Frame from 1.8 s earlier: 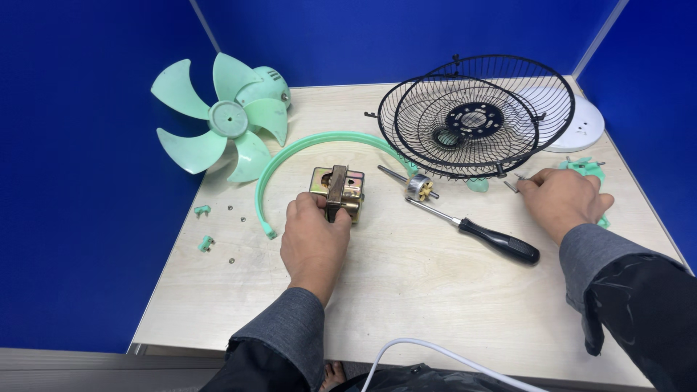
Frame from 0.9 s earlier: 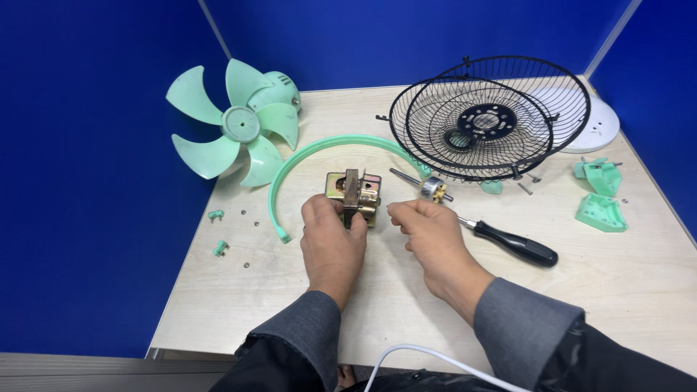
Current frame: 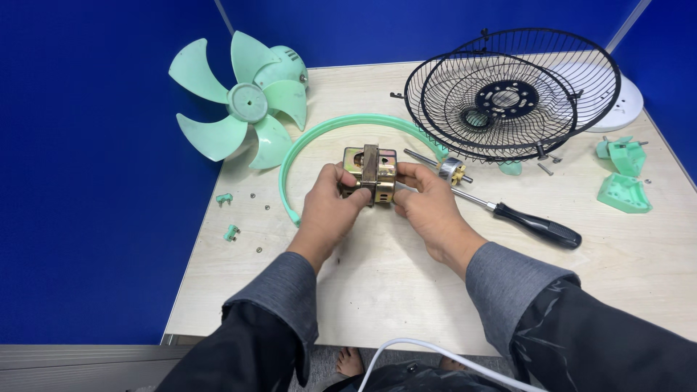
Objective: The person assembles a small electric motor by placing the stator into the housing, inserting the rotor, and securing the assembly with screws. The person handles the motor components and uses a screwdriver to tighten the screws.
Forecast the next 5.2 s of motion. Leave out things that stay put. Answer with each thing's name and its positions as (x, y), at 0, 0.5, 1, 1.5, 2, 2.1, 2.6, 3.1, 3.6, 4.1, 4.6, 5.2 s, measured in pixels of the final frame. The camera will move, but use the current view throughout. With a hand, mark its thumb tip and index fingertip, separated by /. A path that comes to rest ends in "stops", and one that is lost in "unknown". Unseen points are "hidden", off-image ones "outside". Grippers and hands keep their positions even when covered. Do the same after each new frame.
brass-colored motor housing with stator: (369, 174) (358, 173) (357, 185) (359, 190) (358, 191) (359, 195) (365, 179) (367, 182) (376, 181) (372, 189) (380, 188) (381, 191)
long silver screw: (405, 187) (392, 179) hidden hidden hidden (385, 205) (393, 185) hidden hidden hidden (393, 178) (401, 178)
left hand: (367, 197)/(349, 185) (348, 189)/(325, 165) (373, 151)/(345, 161) (378, 158)/(353, 169) (383, 159)/(363, 175) (383, 163)/(362, 178) (362, 190)/(327, 166) (358, 207)/(324, 153) (370, 210)/(354, 151) (374, 210)/(386, 159) (385, 209)/(383, 160) (393, 210)/(387, 160)
right hand: (394, 196)/(390, 168) (390, 197)/(377, 159) (392, 205)/(375, 160) (355, 270)/(352, 255) (363, 239)/(370, 240) (385, 209)/(388, 212) (395, 190)/(397, 198) (395, 174)/(396, 181) (403, 171)/(402, 179) (400, 173)/(399, 181) (397, 178)/(397, 179) (406, 175)/(403, 180)

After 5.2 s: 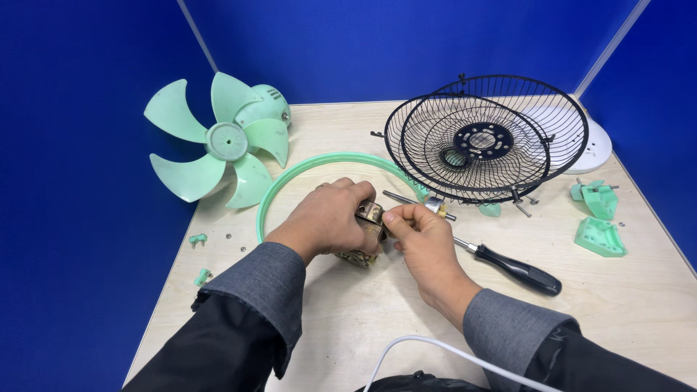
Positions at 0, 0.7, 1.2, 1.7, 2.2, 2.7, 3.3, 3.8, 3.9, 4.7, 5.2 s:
long silver screw: (382, 219) (381, 223) (381, 223) (384, 228) (382, 231) (378, 238) (372, 241) (371, 238) stops
left hand: (373, 251)/(368, 201) (376, 255)/(371, 207) (375, 258)/(371, 206) (372, 255)/(371, 204) (372, 259)/(371, 208) (362, 266)/(372, 215) (357, 266)/(375, 215) (359, 263)/(373, 216) (360, 263)/(373, 217) (363, 254)/(370, 217) (359, 254)/(366, 217)
right hand: (386, 216)/(384, 220) (385, 223)/(382, 226) (385, 222)/(385, 226) (393, 218)/(386, 233) (395, 226)/(383, 229) (386, 236)/(382, 238) (383, 248)/(375, 242) (384, 253)/(375, 236) (384, 253)/(377, 237) (385, 255)/(378, 238) (381, 257)/(372, 236)

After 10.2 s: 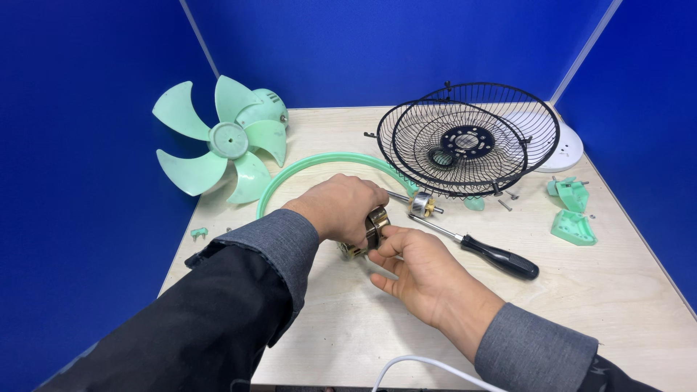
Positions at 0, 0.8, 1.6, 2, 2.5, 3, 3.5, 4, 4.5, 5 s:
left hand: (363, 244)/(375, 211) (360, 248)/(373, 212) (359, 247)/(374, 212) (360, 246)/(376, 209) (357, 244)/(373, 212) (358, 250)/(373, 210) (361, 248)/(376, 209) (363, 254)/(385, 211) (365, 246)/(384, 202) (369, 248)/(388, 201)
right hand: (378, 250)/(373, 230) (378, 253)/(369, 230) (378, 255)/(368, 231) (385, 257)/(375, 238) (379, 254)/(370, 231) (382, 250)/(373, 239) (383, 233)/(380, 225) (389, 238)/(383, 227) (386, 229)/(384, 217) (390, 231)/(384, 218)

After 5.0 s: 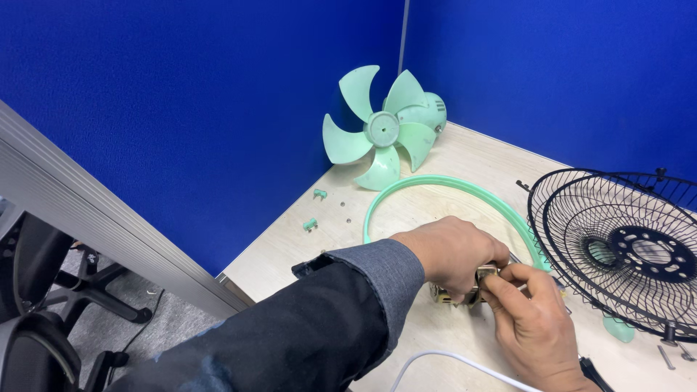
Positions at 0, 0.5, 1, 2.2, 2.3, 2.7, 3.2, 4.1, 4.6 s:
brass-colored motor housing with stator: (464, 282) (459, 283) (464, 286) (464, 284) (461, 284) (472, 278) (480, 273) (441, 256) (439, 260)
long silver screw: (665, 357) (665, 357) (665, 357) (665, 357) (665, 357) (665, 357) (658, 350) (636, 352) (492, 308)
left hand: (453, 302)/(500, 268) (454, 295)/(491, 275) (459, 297)/(494, 273) (452, 297)/(489, 267) (449, 299)/(490, 264) (460, 312)/(501, 259) (473, 309)/(505, 251) (460, 269)/(437, 219) (445, 275)/(458, 231)
right hand: (485, 298)/(485, 281) (484, 284)/(497, 281) (488, 288)/(494, 279) (481, 290)/(487, 290) (479, 301)/(485, 289) (488, 322)/(500, 296) (665, 356)/(662, 345) (637, 363)/(629, 347) (493, 317)/(487, 302)

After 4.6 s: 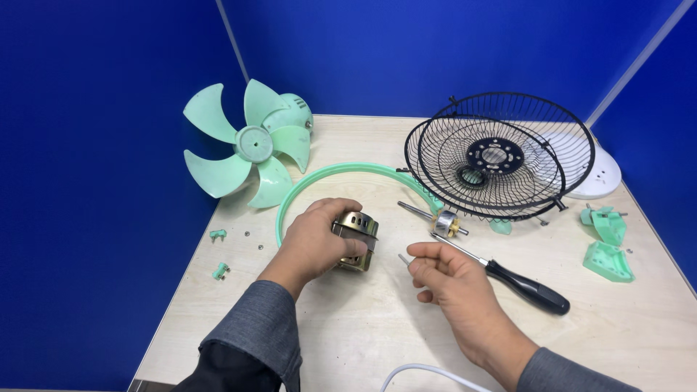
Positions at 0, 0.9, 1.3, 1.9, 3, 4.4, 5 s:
brass-colored motor housing with stator: (352, 241) (333, 230) (335, 234) (340, 238) (349, 242) (366, 239) (371, 241)
long silver screw: (405, 260) (356, 230) (357, 229) (361, 238) (367, 237) (381, 231) (388, 231)
left hand: (362, 252)/(357, 207) (352, 271)/(331, 197) (349, 270)/(327, 200) (355, 274)/(335, 203) (358, 276)/(340, 211) (370, 271)/(350, 207) (375, 270)/(356, 207)
right hand: (413, 266)/(405, 255) (356, 247)/(355, 226) (363, 246)/(360, 230) (363, 248)/(370, 241) (373, 250)/(373, 231) (396, 367)/(381, 318) (416, 384)/(381, 372)

